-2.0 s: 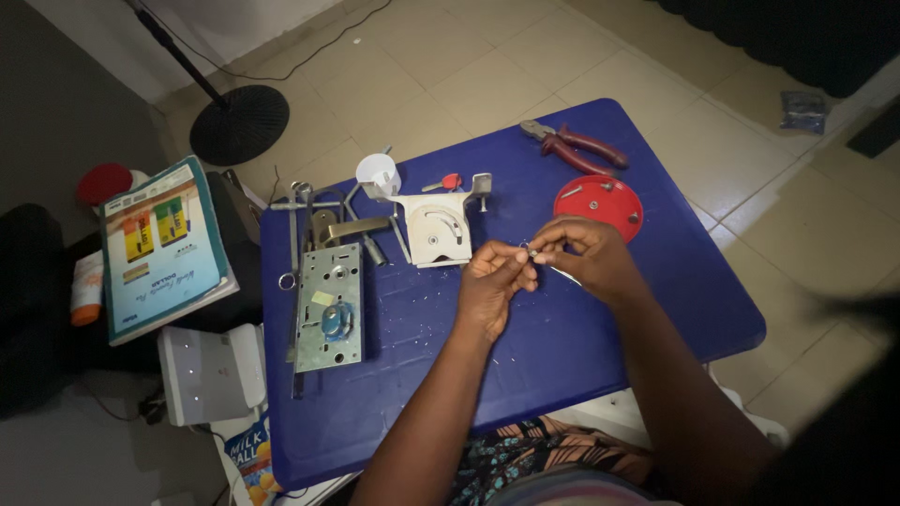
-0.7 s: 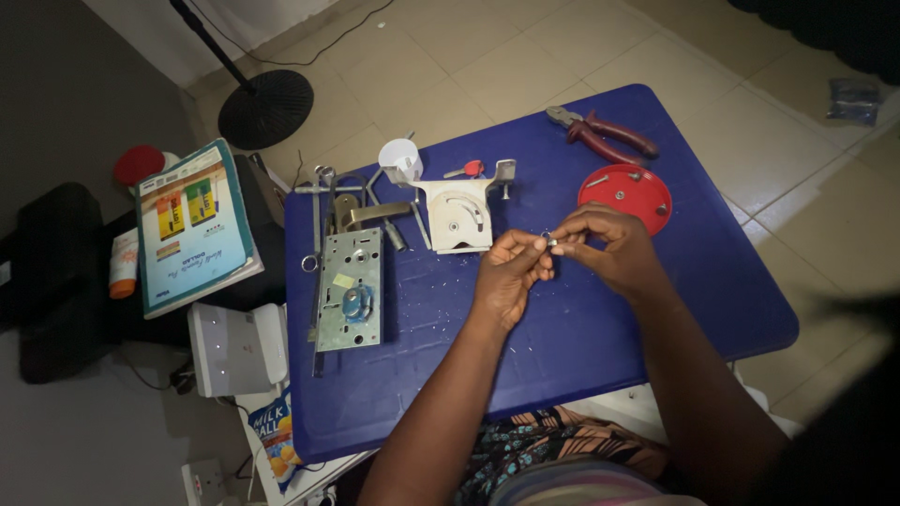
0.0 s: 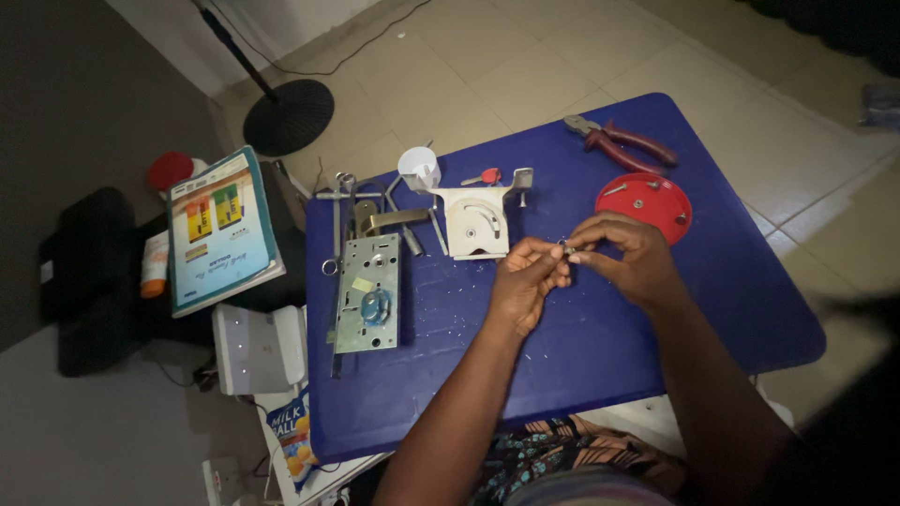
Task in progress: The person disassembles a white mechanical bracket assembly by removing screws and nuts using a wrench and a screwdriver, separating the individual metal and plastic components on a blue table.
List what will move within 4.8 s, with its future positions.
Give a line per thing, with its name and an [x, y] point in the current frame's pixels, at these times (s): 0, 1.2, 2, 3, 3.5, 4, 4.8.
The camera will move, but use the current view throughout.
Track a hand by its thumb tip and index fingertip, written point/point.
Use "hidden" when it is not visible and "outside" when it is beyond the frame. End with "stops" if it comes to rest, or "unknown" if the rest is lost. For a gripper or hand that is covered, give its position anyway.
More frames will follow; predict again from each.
right hand: [574, 258]/[573, 243] [577, 263]/[577, 248] [602, 223]/[583, 247] [573, 253]/[569, 246] stops

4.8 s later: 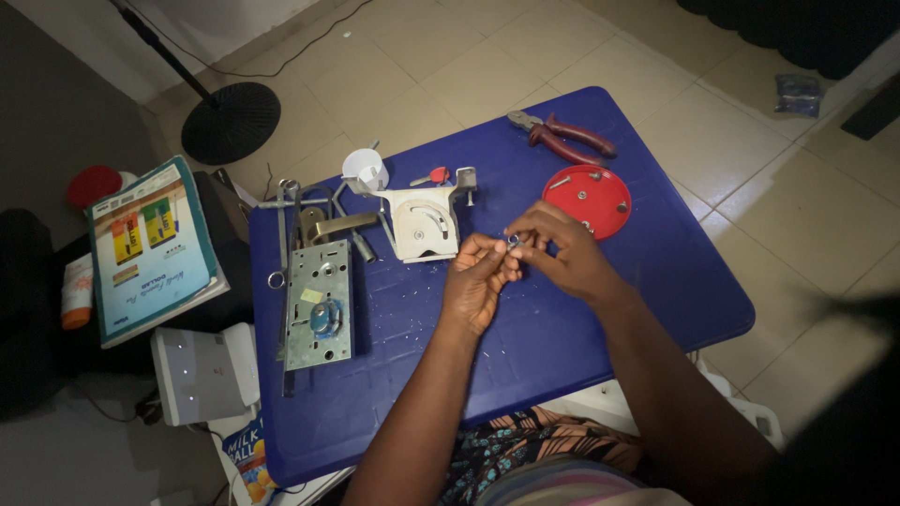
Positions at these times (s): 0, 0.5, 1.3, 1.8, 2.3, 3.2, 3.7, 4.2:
white metal mounting bracket: [423, 222] [423, 222] [423, 222] [423, 222] [423, 222] [423, 222] [423, 221] [448, 195]
left hand: [499, 244]/[499, 248] [503, 244]/[500, 247] [507, 246]/[501, 248] [507, 241]/[515, 231] [505, 241]/[517, 233] [367, 247]/[392, 246] [396, 234]/[400, 211] [402, 216]/[348, 195]
right hand: [518, 247]/[512, 236] [520, 248]/[514, 242] [512, 248]/[516, 245] [547, 211]/[553, 205] [579, 208]/[586, 190] [516, 234]/[520, 216] [441, 261]/[437, 228] [492, 212]/[464, 195]

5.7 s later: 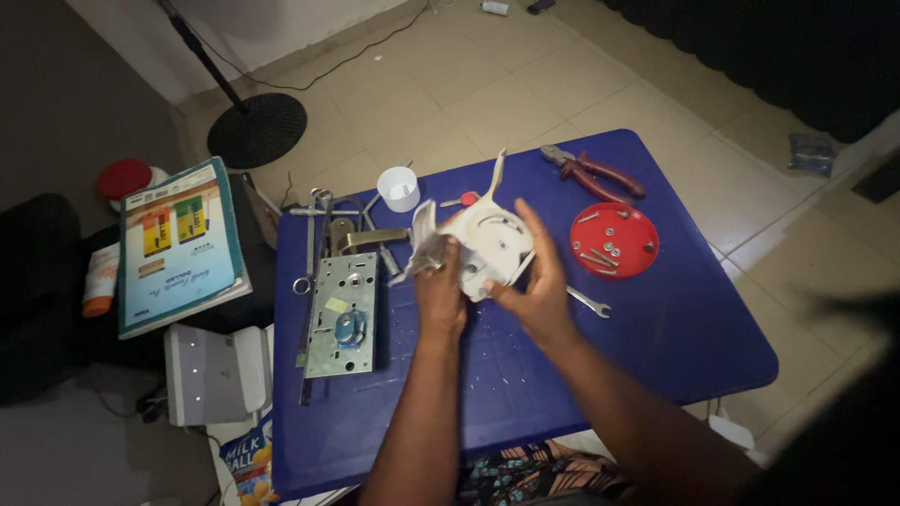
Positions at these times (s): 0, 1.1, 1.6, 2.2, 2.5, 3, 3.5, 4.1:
white metal mounting bracket: [478, 239] [469, 257] [452, 258] [462, 236] [472, 222] [493, 232] [501, 222] [505, 213]
left hand: [460, 239]/[456, 221] [479, 259]/[472, 219] [406, 252]/[453, 214] [426, 248]/[455, 209] [475, 255]/[454, 210] [494, 276]/[467, 200] [495, 257]/[463, 206] [498, 253]/[482, 221]
right hand: [485, 284]/[522, 205] [510, 248]/[497, 224] [516, 301]/[487, 227] [497, 288]/[517, 218] [509, 267]/[511, 213] [499, 282]/[517, 213] [504, 271]/[531, 207] [507, 260]/[540, 207]

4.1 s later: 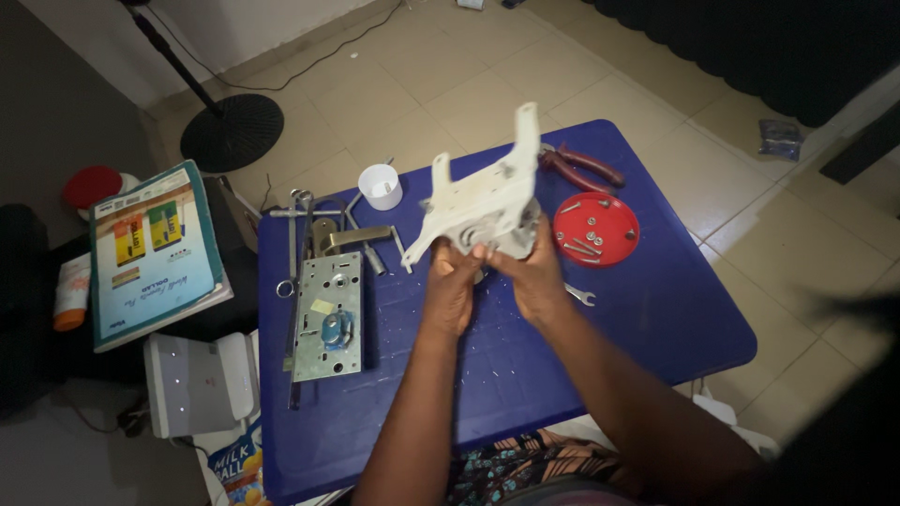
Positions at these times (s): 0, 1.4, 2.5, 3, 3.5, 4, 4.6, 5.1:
white metal mounting bracket: [482, 207] [434, 231] [440, 223] [458, 242] [445, 229] [448, 232] [442, 234] [441, 235]
left hand: [478, 247]/[461, 215] [382, 241]/[437, 204] [389, 235]/[457, 216] [398, 233]/[439, 216] [394, 230]/[453, 216] [396, 234]/[428, 210] [387, 234]/[426, 196] [382, 235]/[427, 194]
right hand: [486, 253]/[517, 199] [455, 290]/[467, 227] [503, 238]/[488, 229] [519, 225]/[493, 227] [494, 244]/[483, 229] [491, 250]/[484, 229] [486, 257]/[483, 223] [483, 255]/[479, 227]

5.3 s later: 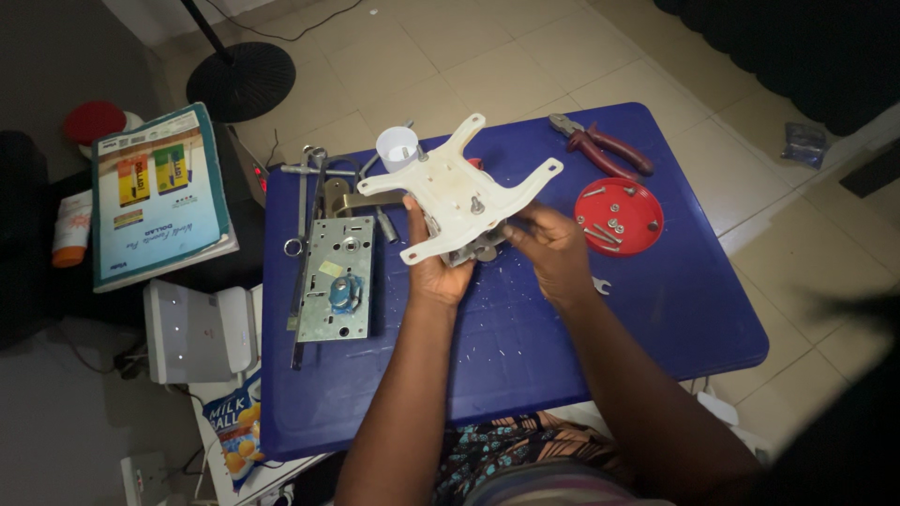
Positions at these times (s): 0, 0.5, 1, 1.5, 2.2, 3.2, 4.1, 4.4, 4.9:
white metal mounting bracket: [463, 205] [472, 192] [470, 188] [464, 187] [460, 189] [491, 196] [488, 223] [489, 219] [480, 217]
left hand: [404, 198]/[450, 162] [419, 196]/[446, 177] [411, 197]/[447, 180] [410, 196]/[443, 177] [407, 201]/[440, 179] [473, 215]/[452, 183] [468, 209]/[478, 187] [470, 205]/[484, 191] [461, 204]/[463, 189]
right hand: [504, 232]/[503, 204] [519, 218]/[508, 199] [534, 202]/[506, 198] [527, 209]/[504, 197] [505, 220]/[518, 193] [488, 235]/[488, 215] [516, 231]/[496, 197] [516, 222]/[500, 195] [513, 220]/[516, 186]

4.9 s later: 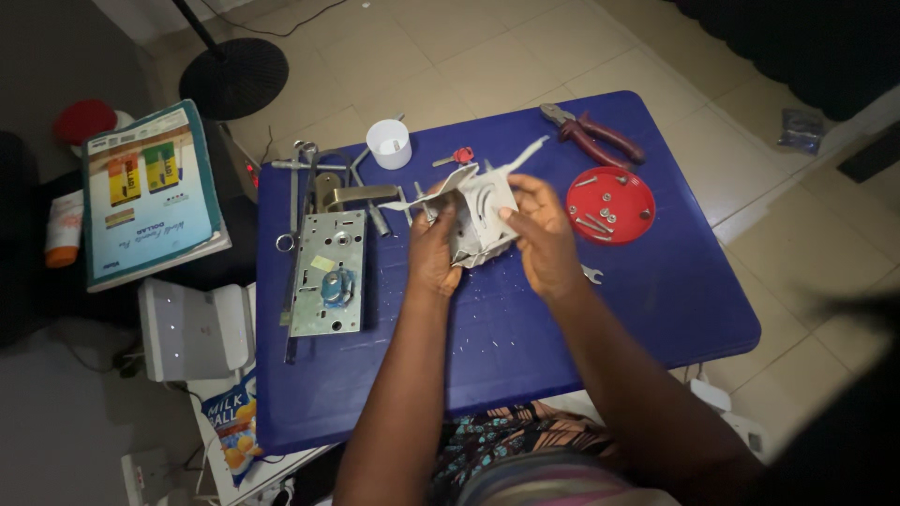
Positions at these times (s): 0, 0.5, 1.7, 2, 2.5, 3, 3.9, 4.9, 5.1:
white metal mounting bracket: [472, 211] [461, 201] [452, 199] [448, 198] [451, 194] [481, 176] [478, 177] [469, 189] [468, 190]
left hand: [454, 198]/[456, 182] [432, 194]/[434, 181] [434, 191]/[430, 177] [431, 190]/[424, 177] [429, 188]/[429, 177] [446, 194]/[414, 170] [491, 207]/[485, 188] [471, 207]/[467, 181] [468, 212]/[468, 190]
right hand: [505, 213]/[508, 179] [461, 249]/[495, 172] [478, 236]/[485, 200] [475, 235]/[481, 199] [501, 212]/[494, 191] [520, 203]/[516, 183] [495, 234]/[523, 171] [482, 249]/[502, 192] [481, 251]/[495, 192]

